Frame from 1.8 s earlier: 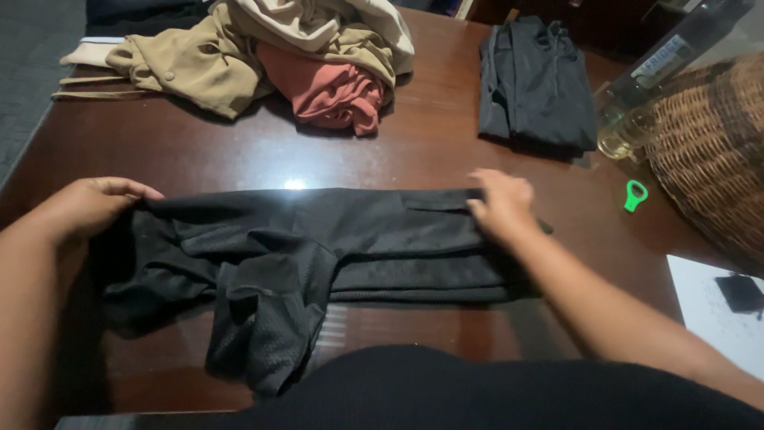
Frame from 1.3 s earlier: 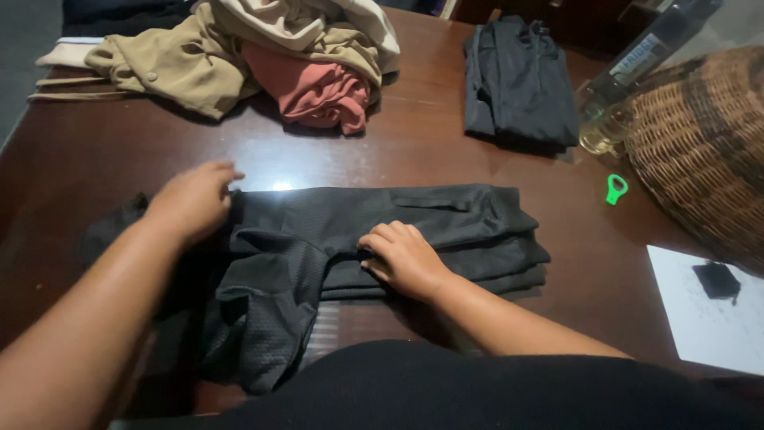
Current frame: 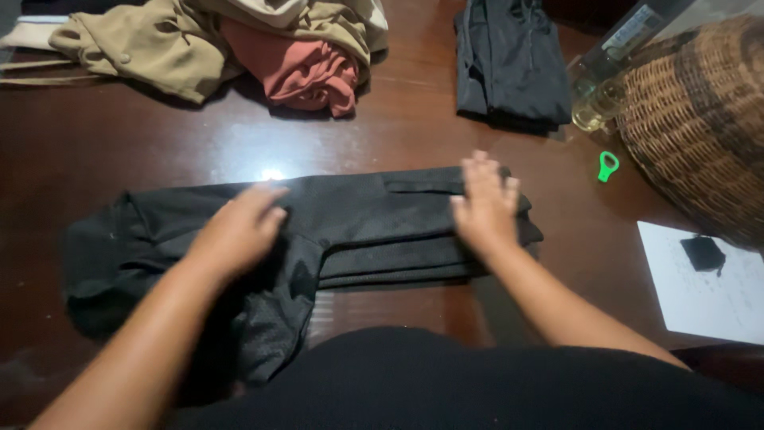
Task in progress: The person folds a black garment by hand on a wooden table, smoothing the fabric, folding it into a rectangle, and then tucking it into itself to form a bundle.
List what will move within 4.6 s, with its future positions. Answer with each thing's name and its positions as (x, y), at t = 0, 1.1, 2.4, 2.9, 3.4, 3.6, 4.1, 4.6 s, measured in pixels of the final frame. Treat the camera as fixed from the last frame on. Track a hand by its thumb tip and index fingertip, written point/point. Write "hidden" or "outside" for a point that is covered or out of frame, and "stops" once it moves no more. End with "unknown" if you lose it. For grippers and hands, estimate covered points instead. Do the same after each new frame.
left hand: (280, 213)/(280, 189) (215, 175)/(239, 199) (234, 262)/(247, 246) (211, 260)/(238, 243) (198, 211)/(204, 204) (191, 204)/(198, 201) (203, 191)/(195, 188) (208, 187)/(197, 192)
right hand: (451, 203)/(463, 162) (396, 151)/(396, 129) (372, 281)/(365, 254) (445, 335)/(409, 326) (454, 212)/(447, 196) (475, 234)/(467, 220) (481, 172)/(484, 152) (327, 263)/(307, 251)

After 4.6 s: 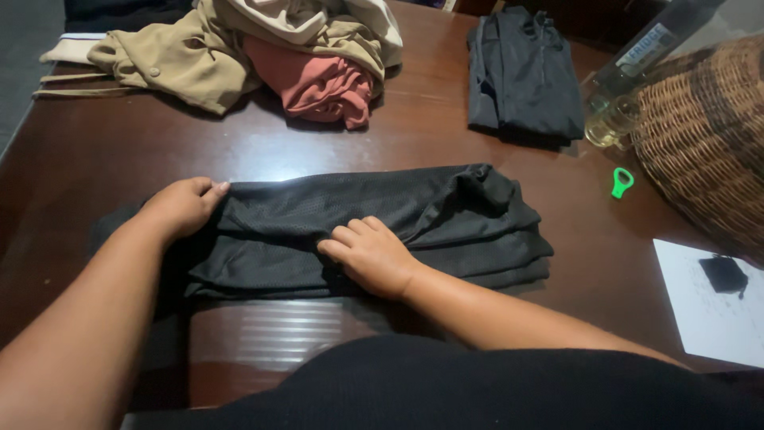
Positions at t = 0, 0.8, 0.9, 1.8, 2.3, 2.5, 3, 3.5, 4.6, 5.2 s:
left hand: (227, 187)/(216, 191) (235, 187)/(222, 176) (263, 184)/(253, 165) (366, 274)/(354, 215) (352, 259)/(351, 209) (337, 263)/(350, 217) (339, 284)/(347, 230) (327, 271)/(352, 224) (377, 242)/(370, 201) (306, 179)/(293, 180)
right hand: (342, 262)/(322, 251) (361, 274)/(352, 260) (390, 243)/(390, 225) (473, 158)/(459, 167) (524, 167)/(508, 154) (513, 215)/(511, 194) (497, 249)/(501, 229) (507, 242)/(500, 209) (486, 214)/(486, 189) (464, 190)/(470, 185)

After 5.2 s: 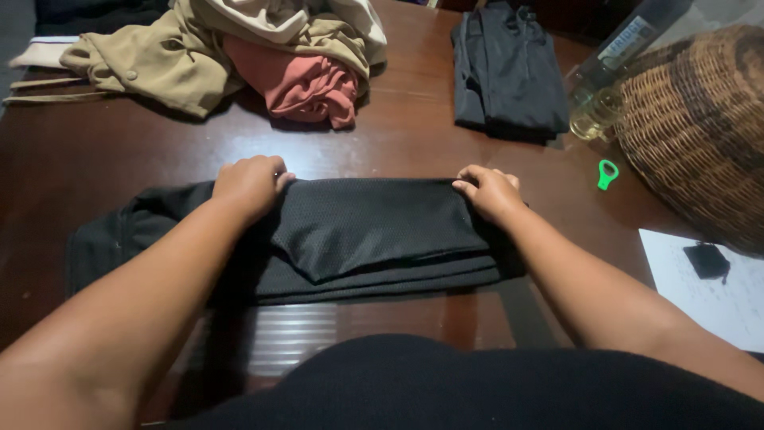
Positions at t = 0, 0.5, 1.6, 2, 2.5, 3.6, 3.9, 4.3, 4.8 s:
left hand: (295, 180)/(281, 181) (227, 176)/(215, 181) (308, 184)/(289, 187) (290, 174)/(283, 172) (332, 216)/(329, 180) (268, 220)/(248, 184) (153, 214)/(135, 181) (115, 206)/(102, 201) (230, 182)/(234, 159)
right hand: (455, 184)/(461, 179) (456, 189)/(455, 182) (359, 190)/(357, 173) (379, 176)/(385, 175) (367, 229)/(364, 195) (440, 232)/(447, 200) stops

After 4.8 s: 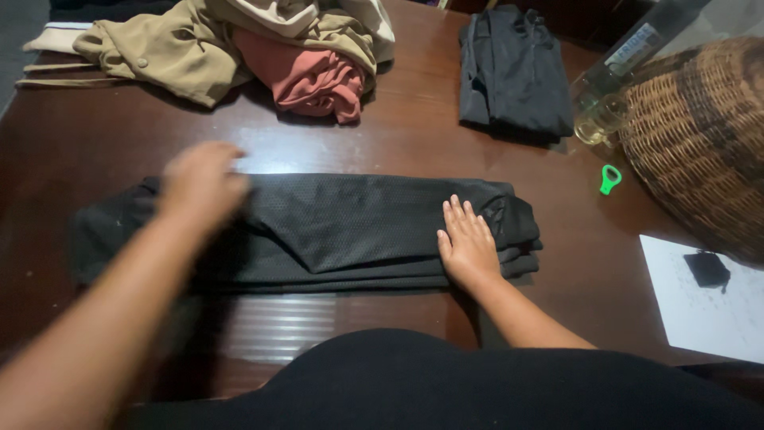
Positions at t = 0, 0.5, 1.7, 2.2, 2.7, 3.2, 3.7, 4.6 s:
left hand: (235, 175)/(240, 153) (366, 233)/(363, 196) (364, 233)/(359, 194) (362, 233)/(358, 195) (362, 235)/(358, 197) (363, 237)/(359, 197) (328, 230)/(315, 188) (360, 229)/(348, 188)
right hand: (440, 233)/(448, 201) (425, 228)/(435, 192) (531, 190)/(541, 199) (526, 200)/(545, 188) (451, 217)/(458, 187) (383, 231)/(391, 190) (425, 232)/(434, 199) (390, 216)/(395, 182)

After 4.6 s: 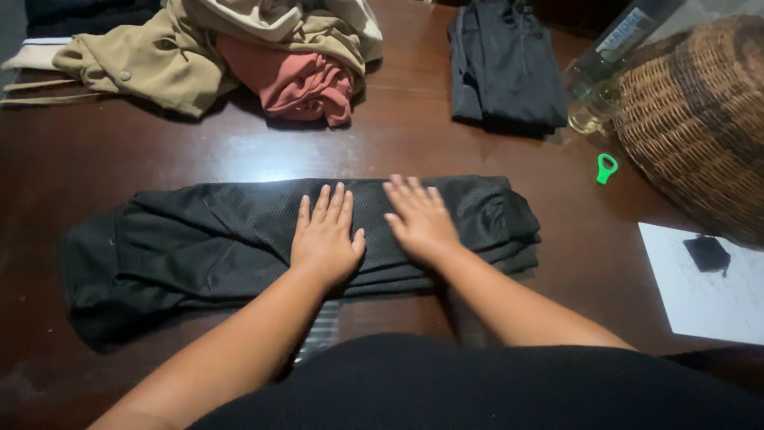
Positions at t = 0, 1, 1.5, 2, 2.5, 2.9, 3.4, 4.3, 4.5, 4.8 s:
black garment: (298, 241) (297, 242) (296, 243) (289, 244) (278, 244) (271, 244) (267, 245) (287, 243) (298, 240) (337, 235)
left hand: (360, 233)/(346, 192) (359, 231)/(345, 190) (359, 232)/(345, 191) (405, 208)/(409, 202) (400, 197)/(411, 208) (391, 204)/(402, 212) (405, 215)/(369, 208) (451, 189)/(438, 184) (458, 176)/(447, 172) (498, 165)/(489, 158)
right hand: (390, 218)/(392, 183) (499, 209)/(507, 222) (496, 205)/(499, 214) (482, 193)/(488, 185) (411, 233)/(413, 212) (422, 234)/(424, 204) (443, 220)/(456, 187) (387, 218)/(371, 207) (383, 222)/(379, 201) (361, 233)/(357, 205)

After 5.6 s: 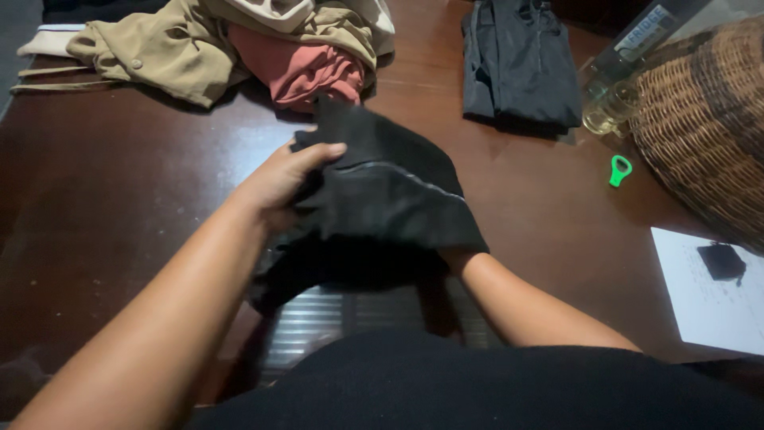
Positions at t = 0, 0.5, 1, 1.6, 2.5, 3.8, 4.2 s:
black garment: (364, 213) (354, 223) (350, 223) (344, 223) stops
left hand: (341, 149)/(348, 145) (281, 200)/(292, 184) (266, 195)/(271, 177) (258, 194)/(261, 173) (357, 212)/(354, 174) (350, 208)/(347, 170) (319, 198)/(312, 162)
right hand: (398, 205)/(394, 183) (382, 212)/(378, 196) (374, 212)/(372, 202) (397, 271)/(398, 264) (374, 209)/(384, 173) (398, 174)/(396, 156) (398, 192)/(398, 164)

